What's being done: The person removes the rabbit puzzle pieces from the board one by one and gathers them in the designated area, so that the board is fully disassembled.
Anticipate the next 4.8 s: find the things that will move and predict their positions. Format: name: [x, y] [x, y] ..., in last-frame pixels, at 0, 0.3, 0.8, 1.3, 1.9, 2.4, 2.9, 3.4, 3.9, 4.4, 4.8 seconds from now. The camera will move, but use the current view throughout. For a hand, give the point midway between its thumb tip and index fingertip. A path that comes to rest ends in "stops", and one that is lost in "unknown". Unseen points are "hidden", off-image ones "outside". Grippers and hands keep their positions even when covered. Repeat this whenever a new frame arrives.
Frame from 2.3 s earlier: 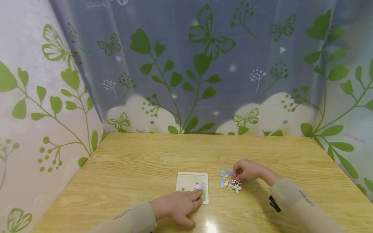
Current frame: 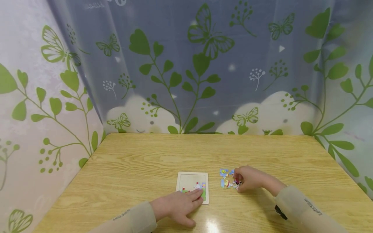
right hand: [234, 182] [233, 180] [218, 177] [203, 179] stops

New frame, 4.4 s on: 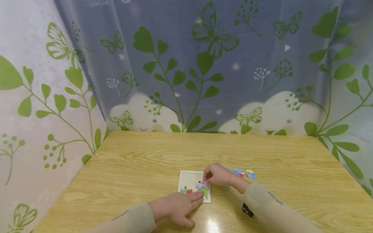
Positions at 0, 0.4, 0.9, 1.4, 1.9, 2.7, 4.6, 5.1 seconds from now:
light blue puzzle piece with red tab: [202, 185] [202, 185] [202, 185] [205, 181] [206, 180] [235, 181] [252, 185] [252, 184]
right hand: [205, 179] [205, 179] [205, 180] [209, 176] [210, 175] [236, 177] [251, 180] [251, 180]

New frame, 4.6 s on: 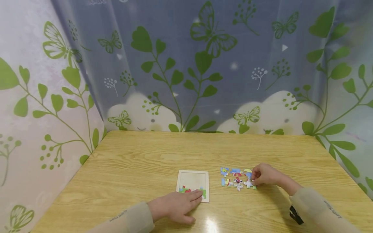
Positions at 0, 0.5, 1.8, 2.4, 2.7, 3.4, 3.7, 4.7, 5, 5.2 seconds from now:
right hand: [249, 179] [249, 179] [246, 178] [232, 175] [220, 174] [191, 178] [186, 180] [184, 182] [184, 180] [186, 178]

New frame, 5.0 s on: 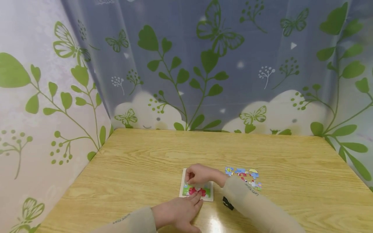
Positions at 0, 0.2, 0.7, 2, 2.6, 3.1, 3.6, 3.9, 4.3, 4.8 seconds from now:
green corner puzzle piece: [188, 190] [190, 187] [203, 183] [230, 193] stops
right hand: [189, 179] [191, 176] [204, 174] [229, 182] stops

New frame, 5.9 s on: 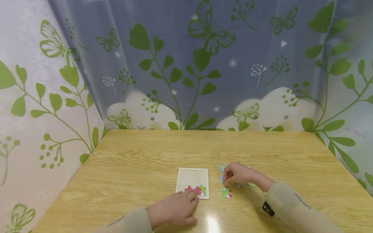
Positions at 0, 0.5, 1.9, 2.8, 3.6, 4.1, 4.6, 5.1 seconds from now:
red puzzle piece: [193, 190] [193, 190] [193, 190] [193, 191] [193, 190] [194, 188] [206, 184] [225, 188]
left hand: [198, 205] [200, 205] [203, 213] [203, 212] [204, 212] [203, 211] [203, 209] [202, 206]
right hand: [223, 179] [221, 178] [189, 182] [189, 185] [189, 184] [191, 180] [204, 178] [221, 181]

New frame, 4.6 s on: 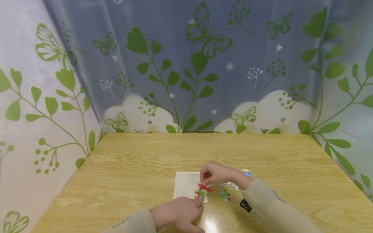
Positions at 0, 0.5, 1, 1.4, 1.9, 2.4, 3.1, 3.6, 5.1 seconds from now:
red puzzle piece: [205, 188] [224, 192] [238, 197] [241, 197] [242, 197] [242, 197] [242, 197] [242, 197] hidden
left hand: [202, 214] [201, 210] [201, 209] [202, 209] [201, 209] [201, 210] [193, 201] [186, 201] unknown
right hand: [202, 181] [219, 185] [233, 188] [235, 188] [236, 187] [235, 188] [227, 186] [211, 184] unknown

